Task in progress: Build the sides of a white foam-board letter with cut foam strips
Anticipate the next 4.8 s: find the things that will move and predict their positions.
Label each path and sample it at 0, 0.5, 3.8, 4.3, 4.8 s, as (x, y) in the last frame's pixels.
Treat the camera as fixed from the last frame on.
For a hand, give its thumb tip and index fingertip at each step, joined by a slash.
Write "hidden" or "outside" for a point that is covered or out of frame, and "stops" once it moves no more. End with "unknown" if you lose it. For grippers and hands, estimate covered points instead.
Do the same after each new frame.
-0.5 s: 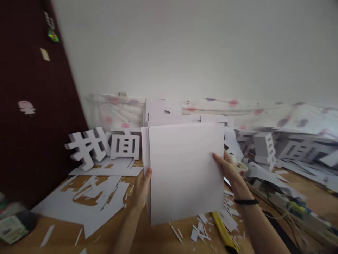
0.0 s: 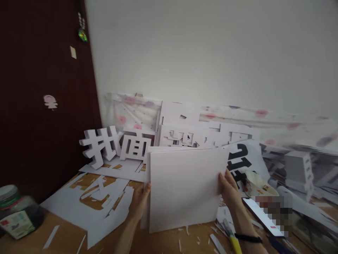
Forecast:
blank white foam board: (186, 189) (194, 196) hidden hidden (104, 230)
blank white foam board: (147, 176) (146, 184) (153, 146) stops
yellow utility knife: (233, 240) (233, 240) (233, 240) (233, 240) (237, 250)
pile of small foam scraps: hidden hidden (226, 234) (220, 252) (213, 248)
left hand: (150, 183)/(152, 192) (148, 198)/(152, 204) unknown
right hand: (221, 173)/(219, 166) (231, 182)/(232, 184) (192, 228)/(197, 211) (182, 231)/(182, 217) outside

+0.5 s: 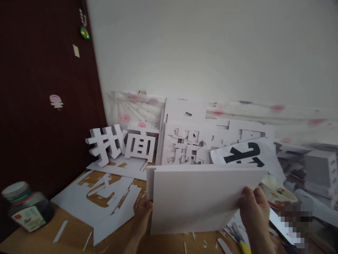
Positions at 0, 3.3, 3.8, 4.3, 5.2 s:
blank white foam board: (201, 200) hidden hidden (115, 228) (135, 235)
blank white foam board: (150, 183) (157, 145) stops
yellow utility knife: (243, 246) (243, 246) (243, 246) outside outside
pile of small foam scraps: hidden (236, 240) outside (221, 253) outside
right hand: (243, 185)/(244, 187) (198, 231)/(204, 213) (188, 233)/(188, 218) outside outside

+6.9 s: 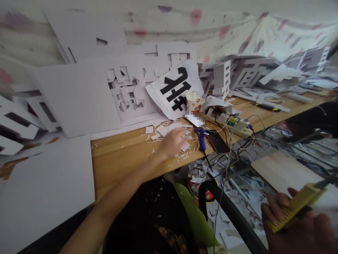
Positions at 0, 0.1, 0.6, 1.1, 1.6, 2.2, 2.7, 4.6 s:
yellow utility knife: (297, 207) (291, 202) (251, 181) (218, 171) (245, 171) (245, 166) (240, 164) (229, 166)
left hand: (188, 138)/(188, 132) (157, 132)/(156, 128) (156, 137)/(156, 136) (152, 132)/(149, 129) (154, 128)/(152, 128) (182, 122)/(179, 123) (175, 116)/(170, 117) (158, 134)/(162, 132)
right hand: (312, 207)/(292, 196) (295, 202)/(284, 194) (255, 183)/(249, 174) (226, 179)/(214, 172) (250, 183)/(239, 173) (249, 172)/(238, 165) (244, 167)/(232, 159) (233, 166)/(222, 157)

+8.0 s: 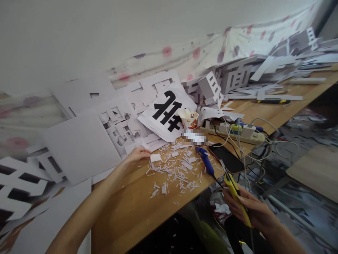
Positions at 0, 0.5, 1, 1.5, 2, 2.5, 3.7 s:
yellow utility knife: (237, 198) (237, 197) (242, 195) (240, 193) (239, 193) (241, 193) (244, 190)
small white foam offcut: (155, 157) (152, 138) hidden hidden hidden hidden hidden
pile of small foam scraps: (175, 169) (175, 169) (173, 167) (173, 169) (174, 170) (173, 172) (181, 159)
left hand: (150, 155)/(151, 153) (146, 142)/(151, 143) (148, 163)/(145, 155) (164, 159)/(160, 151) (157, 158)/(159, 154) (163, 195)/(150, 172) (243, 224)/(244, 213)
right hand: (239, 197)/(223, 187) (240, 197)/(224, 186) (244, 195)/(229, 184) (244, 194)/(229, 183) (242, 192)/(228, 181) (243, 192)/(231, 180) (248, 192)/(235, 180)

